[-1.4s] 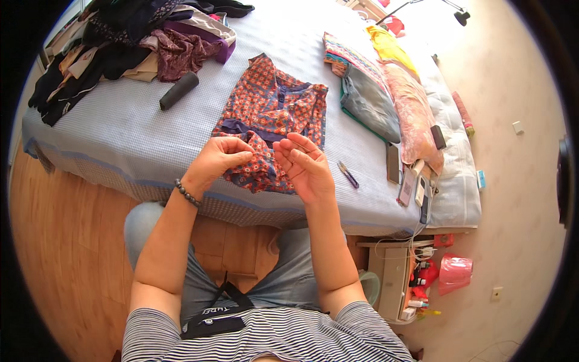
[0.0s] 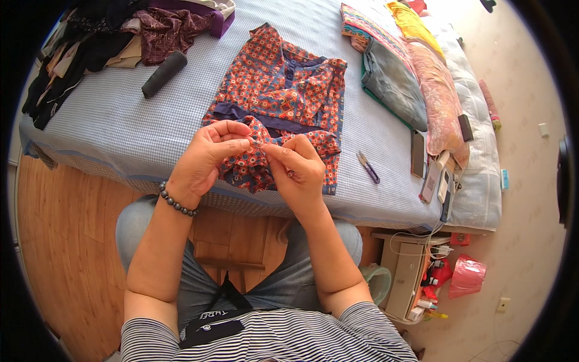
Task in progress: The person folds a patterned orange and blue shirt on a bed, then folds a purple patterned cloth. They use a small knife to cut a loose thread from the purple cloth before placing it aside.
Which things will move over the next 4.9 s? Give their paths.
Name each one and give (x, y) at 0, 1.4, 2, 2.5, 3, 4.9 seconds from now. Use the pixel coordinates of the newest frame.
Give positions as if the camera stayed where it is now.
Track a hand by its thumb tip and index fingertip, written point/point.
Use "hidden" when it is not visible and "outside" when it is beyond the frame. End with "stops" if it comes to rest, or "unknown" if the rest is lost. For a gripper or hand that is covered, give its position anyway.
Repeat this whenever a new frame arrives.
small purple thread snips: (368, 167) (368, 167) (368, 167) (368, 167) (368, 167) (260, 137)
left hand: (246, 142)/(246, 130) (263, 154)/(255, 132) (258, 155)/(254, 131) (256, 155)/(254, 131) (247, 148)/(246, 127) (236, 117)/(239, 115)
right hand: (271, 156)/(266, 146) (270, 142)/(274, 145) (279, 143)/(277, 134) (274, 152)/(273, 146) (256, 150)/(259, 146) (260, 144)/(265, 123)

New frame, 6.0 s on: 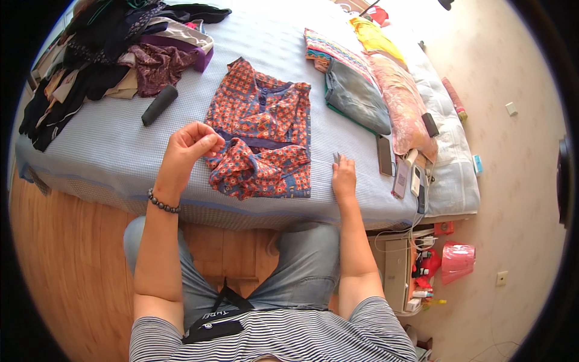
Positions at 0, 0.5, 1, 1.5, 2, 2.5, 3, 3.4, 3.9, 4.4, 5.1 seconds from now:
orange and blue patterned shirt: (260, 129) (260, 129) (260, 129) (260, 129) (260, 129) (260, 129) (258, 133) (262, 135) (259, 150) (253, 170) (258, 157)
black thread spool: (160, 106) (160, 106) (160, 106) (157, 104) (236, 176) (290, 198) (369, 167) (374, 175) stops
left hand: (214, 135)/(216, 138) (272, 173)/(274, 175) (266, 185)/(268, 185) (160, 115)/(150, 101) (226, 187)/(237, 184) (279, 217)/(278, 197) (229, 169)/(224, 154) (195, 181)/(199, 173) (197, 220)/(195, 222) (203, 254)/(196, 257) (194, 216)/(182, 202)
right hand: (332, 161)/(340, 154) (281, 189)/(281, 178) (301, 186)/(302, 185) (279, 178)/(278, 177) (250, 192)/(252, 193) (286, 200)/(285, 191) (356, 167)/(366, 159) (288, 163)/(293, 163) (294, 202)/(296, 200) (291, 235)/(292, 236) (277, 227)/(279, 215)

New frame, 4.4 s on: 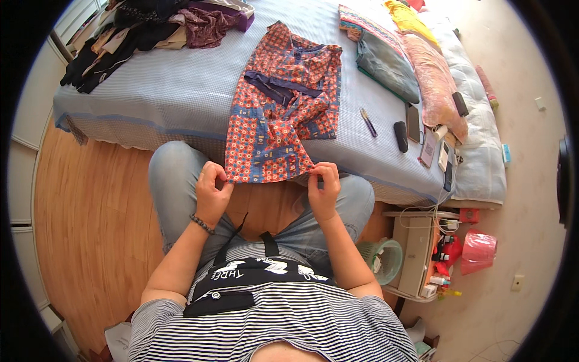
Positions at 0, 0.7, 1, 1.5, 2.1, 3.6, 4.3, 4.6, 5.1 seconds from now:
orange and blue patterned shirt: (284, 101) (289, 93) (290, 90) (287, 96) (285, 99) (290, 86) (293, 83) (293, 83) (297, 94)
left hand: (229, 179)/(222, 178) (227, 146)/(218, 134) (238, 125)/(234, 125) (240, 141)/(244, 144) (251, 162)/(252, 156) (243, 92)/(241, 89) (241, 84)/(237, 79) (244, 129)/(261, 108) (235, 121)/(239, 118)
right hand: (315, 172)/(315, 170) (302, 159)/(304, 145) (314, 117)/(320, 98) (295, 179)/(304, 165) (286, 164)/(285, 161) (294, 117)/(303, 97) (299, 151)/(309, 114) (315, 142)/(313, 119) (340, 155)/(339, 150)

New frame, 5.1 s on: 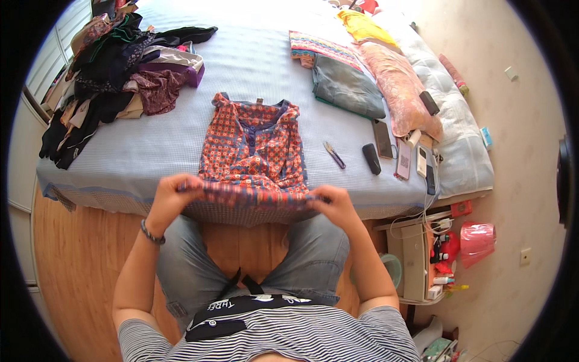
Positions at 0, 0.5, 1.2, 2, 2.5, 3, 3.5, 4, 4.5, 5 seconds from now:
orange and blue patterned shirt: (253, 154) (255, 134) (254, 127) (293, 102) (349, 86) stops
purple patterned boxer shorts: (165, 82) (165, 82) (165, 82) (165, 82) (165, 82) (165, 77) (242, 181) (254, 185) (239, 214) (248, 221)
left hand: (201, 191)/(204, 187) (217, 117)/(219, 116) (210, 113)/(201, 110) (262, 89)/(263, 90) (265, 93)/(258, 76) (158, 107)/(157, 109) (244, 219)/(242, 214) (217, 167)/(215, 171) (219, 173)/(239, 174) (237, 210)/(247, 189)
right hand: (310, 201)/(308, 196) (299, 125)/(299, 125) (282, 115)/(295, 102) (319, 110)/(321, 105) (343, 94)/(355, 85) (281, 175)/(285, 159) (272, 170)/(257, 163) (279, 185)/(276, 174) (262, 232)/(256, 216) (272, 187)/(276, 162)

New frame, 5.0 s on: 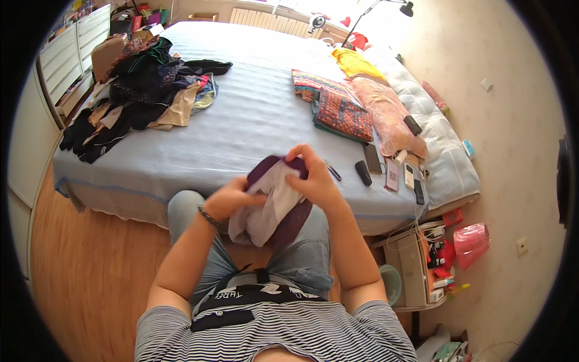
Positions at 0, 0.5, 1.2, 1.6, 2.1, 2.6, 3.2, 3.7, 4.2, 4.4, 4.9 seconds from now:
purple patterned boxer shorts: (271, 201) (256, 153) (253, 101) (258, 131) (258, 146) (259, 151) (257, 159) (256, 159) (257, 156) (258, 150) (276, 153)
left hand: (260, 198)/(267, 185) (183, 122)/(190, 114) (199, 63)/(203, 61) (200, 132)/(206, 122) (198, 170)/(205, 160) (199, 178)/(206, 170) (242, 156)/(235, 139) (224, 146)/(213, 131) (211, 142)/(201, 141) (209, 135)/(203, 136) (263, 132)/(260, 122)
right hand: (290, 177)/(292, 159) (334, 150)/(331, 141) (321, 96)/(319, 96) (311, 165)/(310, 160) (317, 182)/(315, 177) (317, 187)/(315, 181) (279, 134)/(285, 130) (261, 130)/(264, 125) (210, 187)/(212, 167) (209, 188)/(207, 178) (266, 180)/(268, 177)

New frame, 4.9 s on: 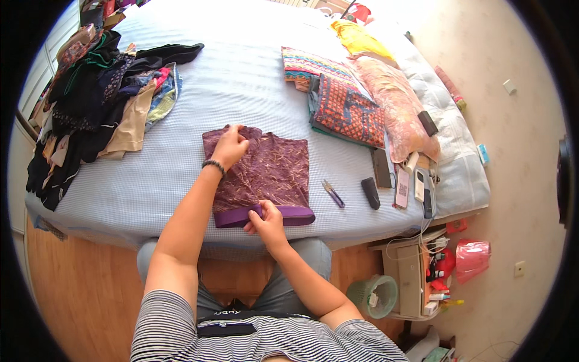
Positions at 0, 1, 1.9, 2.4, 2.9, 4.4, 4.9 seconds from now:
purple patterned boxer shorts: (261, 176) (256, 181) (261, 177) (261, 173) (259, 176) (250, 175) (248, 179)
left hand: (244, 140)/(240, 126) (242, 201)/(226, 173) (259, 210)/(253, 187) (270, 202)/(264, 176) unknown
right hand: (249, 211)/(252, 204) (248, 146)/(253, 135) (315, 188)/(322, 188) (307, 143)/(311, 144) (302, 142)/(308, 144) (255, 212)/(253, 197) (262, 224)/(264, 214)

